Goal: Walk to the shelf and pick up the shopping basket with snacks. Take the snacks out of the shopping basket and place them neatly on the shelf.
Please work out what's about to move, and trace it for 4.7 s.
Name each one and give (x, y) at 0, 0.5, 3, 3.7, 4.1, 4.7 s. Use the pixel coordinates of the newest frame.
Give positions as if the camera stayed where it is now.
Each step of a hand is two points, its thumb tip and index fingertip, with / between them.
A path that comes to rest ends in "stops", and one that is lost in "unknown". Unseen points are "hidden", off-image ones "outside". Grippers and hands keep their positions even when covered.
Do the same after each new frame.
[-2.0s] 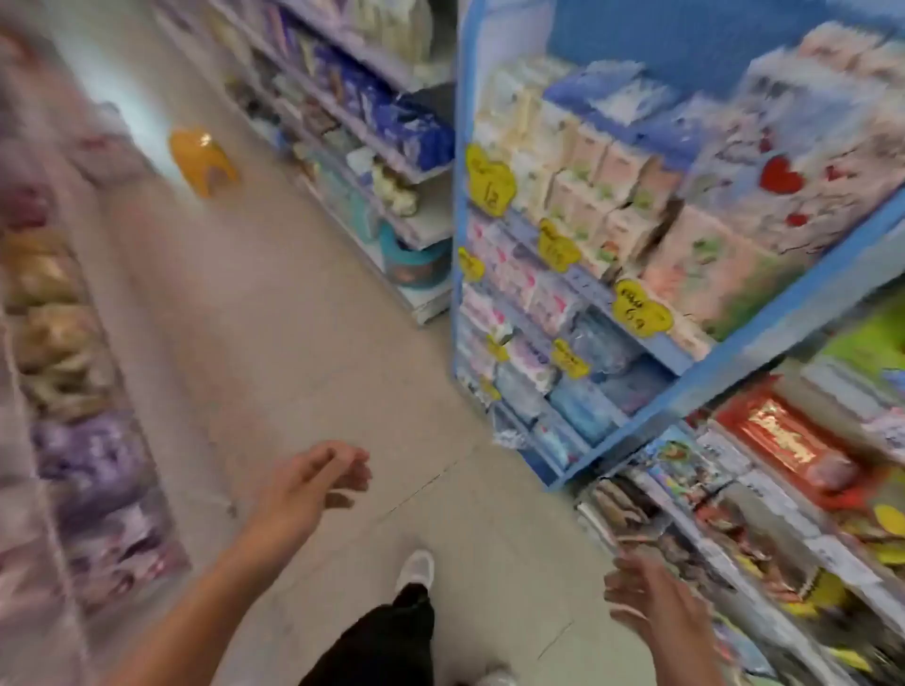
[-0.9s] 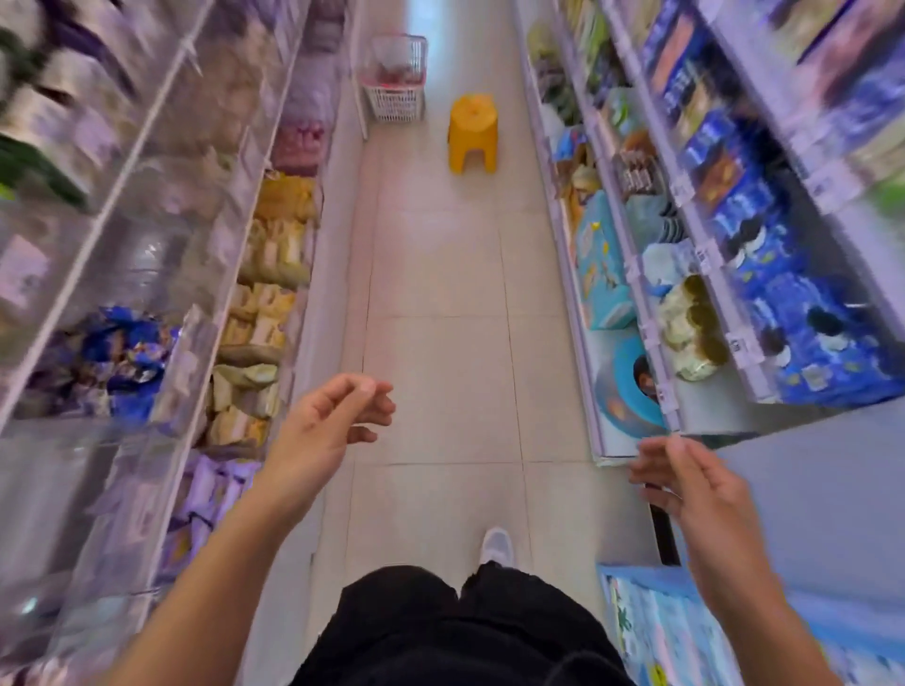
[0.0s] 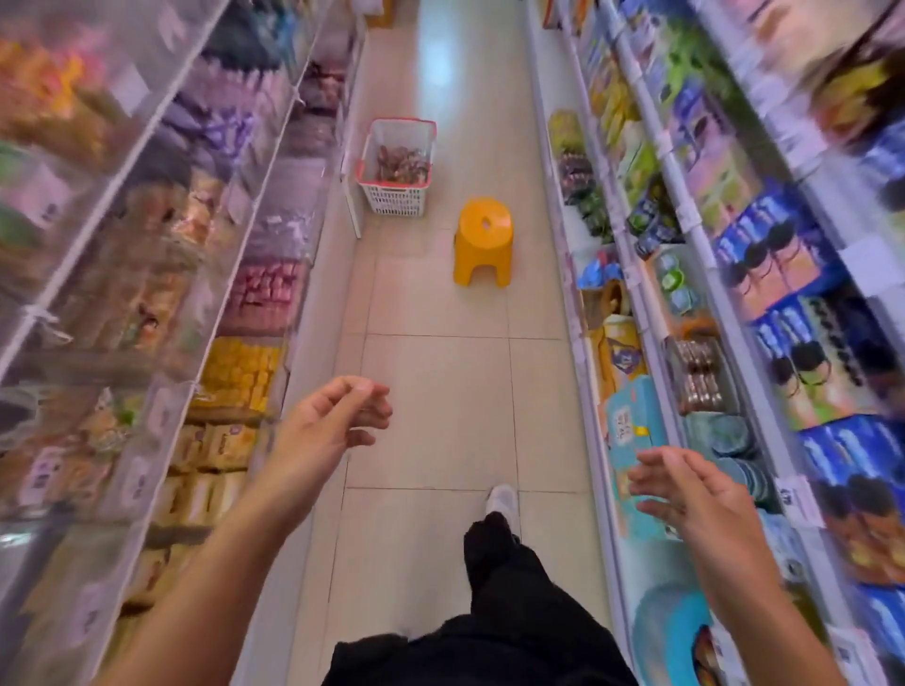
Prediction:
white shopping basket with orange handles: (397, 167) (397, 167) (402, 160) (390, 228) (389, 241) (388, 242)
left hand: (364, 384)/(386, 396) (346, 172)/(365, 170) (385, 203)/(389, 204) (370, 248)/(377, 260) (366, 262)/(374, 274) (373, 266)/(375, 267)
right hand: (665, 450)/(636, 457) (552, 158)/(538, 168) (387, 182)/(387, 192) (381, 165)/(383, 159) (377, 178)/(383, 186) (385, 182)/(386, 185)

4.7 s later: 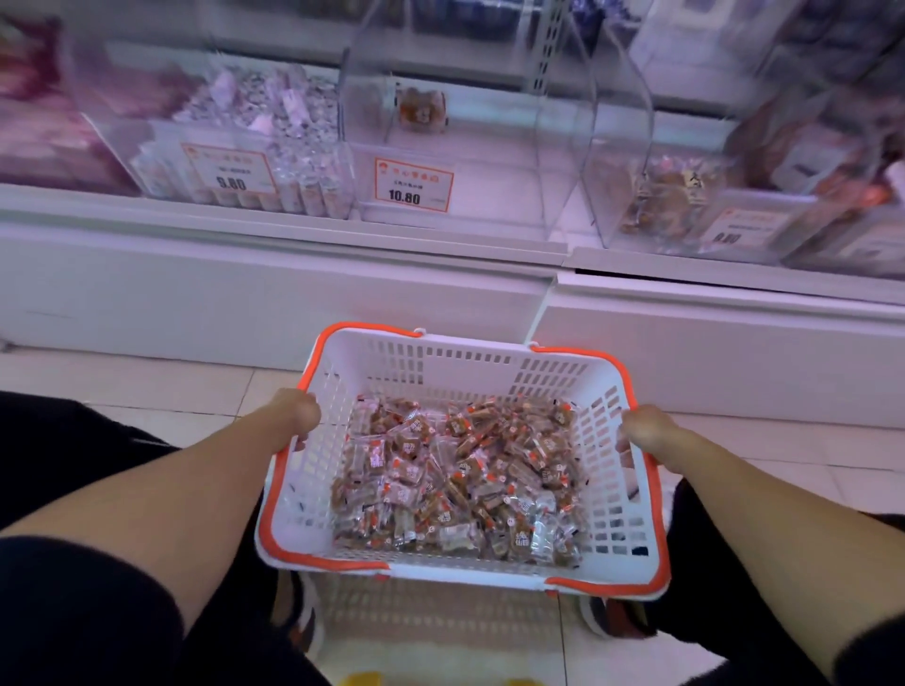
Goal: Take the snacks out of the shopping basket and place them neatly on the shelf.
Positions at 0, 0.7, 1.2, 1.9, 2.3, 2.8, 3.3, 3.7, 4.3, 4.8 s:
white shopping basket with orange handles: (464, 460) (433, 468) (427, 461) stops
clear plastic bin with 10.80 price tag: (467, 139) (467, 139) (475, 134) (484, 161) (475, 182) stops
handful of clear-wrapped brown snacks: hidden hidden hidden hidden hidden hidden hidden (470, 474) (457, 484) (435, 441)
left hand: (305, 405)/(314, 411) (297, 350)/(262, 357) (425, 154)/(422, 115) (418, 178)/(427, 164) (407, 292)/(389, 290) (361, 522)/(325, 462) (336, 487)/(339, 482) (348, 452)/(336, 463) (422, 531)/(432, 501) (429, 410)/(444, 424)
right hand: (631, 432)/(627, 438) (571, 391)/(589, 387) (487, 179)/(484, 169) (483, 201)/(483, 201) (454, 410)/(467, 395) (473, 535)/(478, 457) (473, 475)/(493, 453) (461, 460)/(460, 452) (464, 485)/(470, 477) (438, 415)/(426, 426)

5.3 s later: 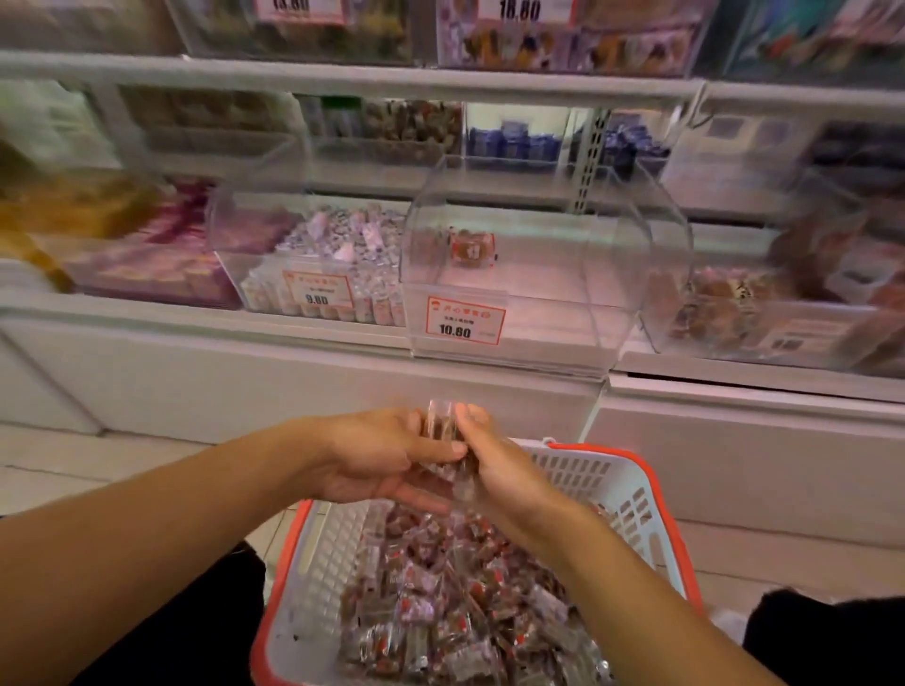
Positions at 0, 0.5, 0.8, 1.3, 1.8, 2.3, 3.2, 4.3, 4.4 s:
handful of clear-wrapped brown snacks: (448, 446) (436, 405) (454, 329) (477, 212) (471, 254) stops
left hand: (466, 454)/(483, 447) (459, 425)/(482, 426) (471, 358)/(484, 360) (381, 180)/(368, 219) (412, 260)/(396, 277) (411, 259)/(397, 278) (406, 499)/(396, 492) (383, 621)/(384, 617) (386, 609)/(381, 609)
right hand: (454, 407)/(430, 412) (465, 371)/(432, 361) (466, 372)/(453, 302) (469, 222)/(476, 217) (471, 286)/(488, 253) (468, 267)/(470, 259) (456, 483)/(467, 473) (507, 571)/(511, 583) (517, 572)/(524, 596)

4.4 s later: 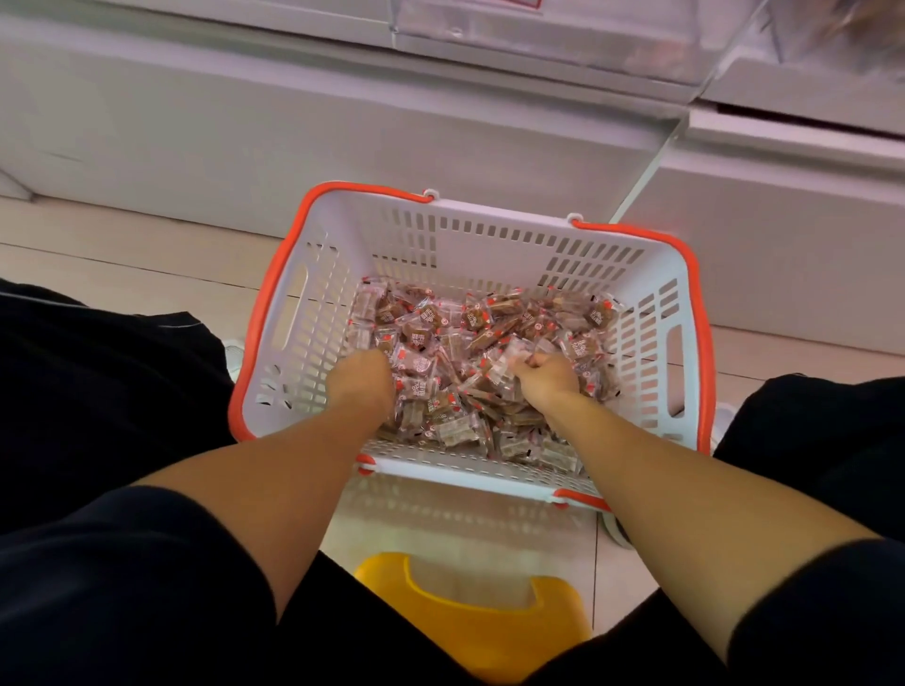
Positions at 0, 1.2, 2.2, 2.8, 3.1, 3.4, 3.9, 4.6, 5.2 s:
handful of clear-wrapped brown snacks: (509, 364) (474, 285) (483, 167) outside outside outside outside outside outside
left hand: (377, 386)/(372, 386) (457, 277)/(456, 258) (440, 140)/(495, 170) outside outside outside outside outside (423, 418)/(399, 381)
right hand: (514, 360)/(519, 381) (493, 285)/(499, 269) (486, 176)/(480, 120) outside outside outside outside outside (522, 447)/(533, 388)

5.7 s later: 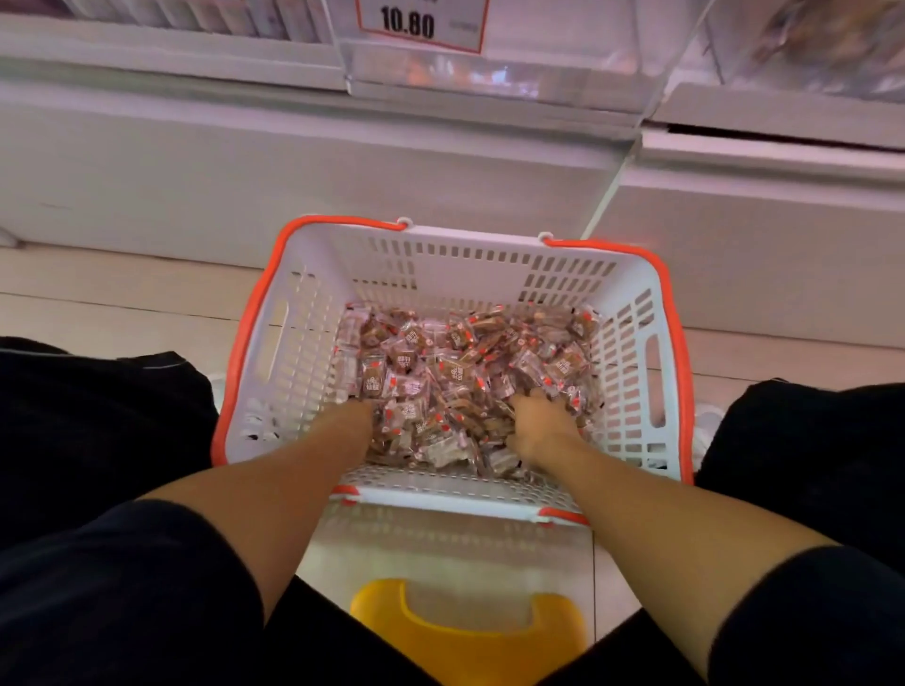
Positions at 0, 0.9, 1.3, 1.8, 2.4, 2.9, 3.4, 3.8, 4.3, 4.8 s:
handful of clear-wrapped brown snacks: hidden (469, 390) (471, 406) (430, 369) (438, 329) (427, 316) (441, 269) (424, 85) outside outside
left hand: (354, 430)/(367, 409) (361, 418)/(363, 423) (410, 464)/(393, 442) (428, 338)/(436, 365) (453, 281)/(472, 334) (465, 312)/(478, 323) (478, 178)/(492, 269) outside/(430, 81) outside outside
right hand: (516, 435)/(518, 411) (472, 403)/(469, 381) (481, 421)/(484, 404) (461, 386)/(446, 353) (459, 340)/(437, 275) (448, 339)/(426, 271) (450, 292)/(431, 243) (382, 137)/(362, 21) outside outside

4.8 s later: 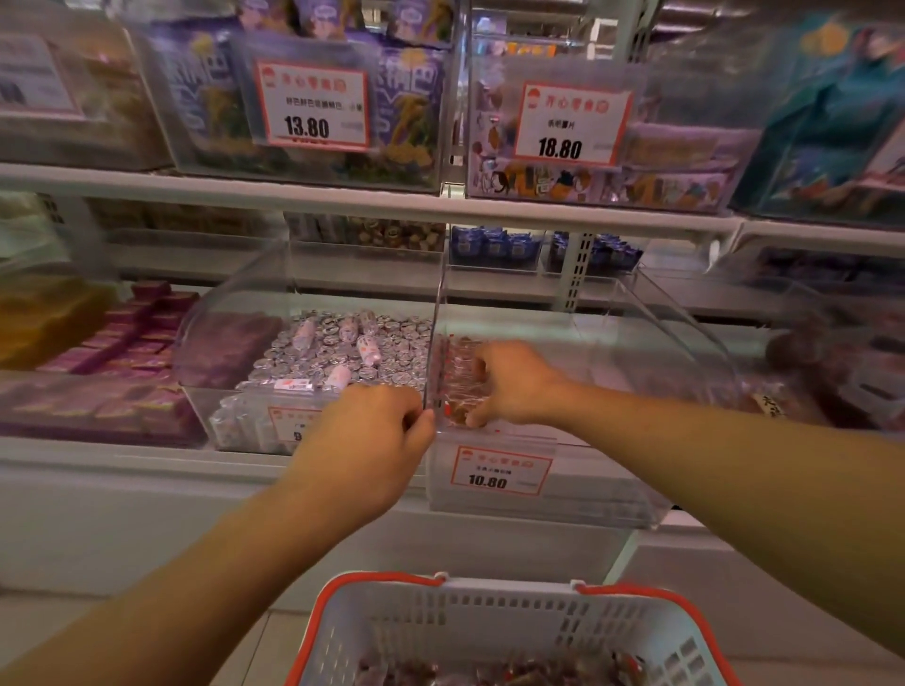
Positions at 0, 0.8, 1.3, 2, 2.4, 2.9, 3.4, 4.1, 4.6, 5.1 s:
handful of clear-wrapped brown snacks: (464, 399) (485, 410) (485, 410) hidden hidden hidden hidden hidden hidden hidden
left hand: (431, 403)/(405, 442) (440, 470)/(398, 495) outside outside outside outside outside outside outside outside
right hand: (464, 432)/(473, 388) (543, 436)/(534, 460) outside outside outside outside outside outside outside outside

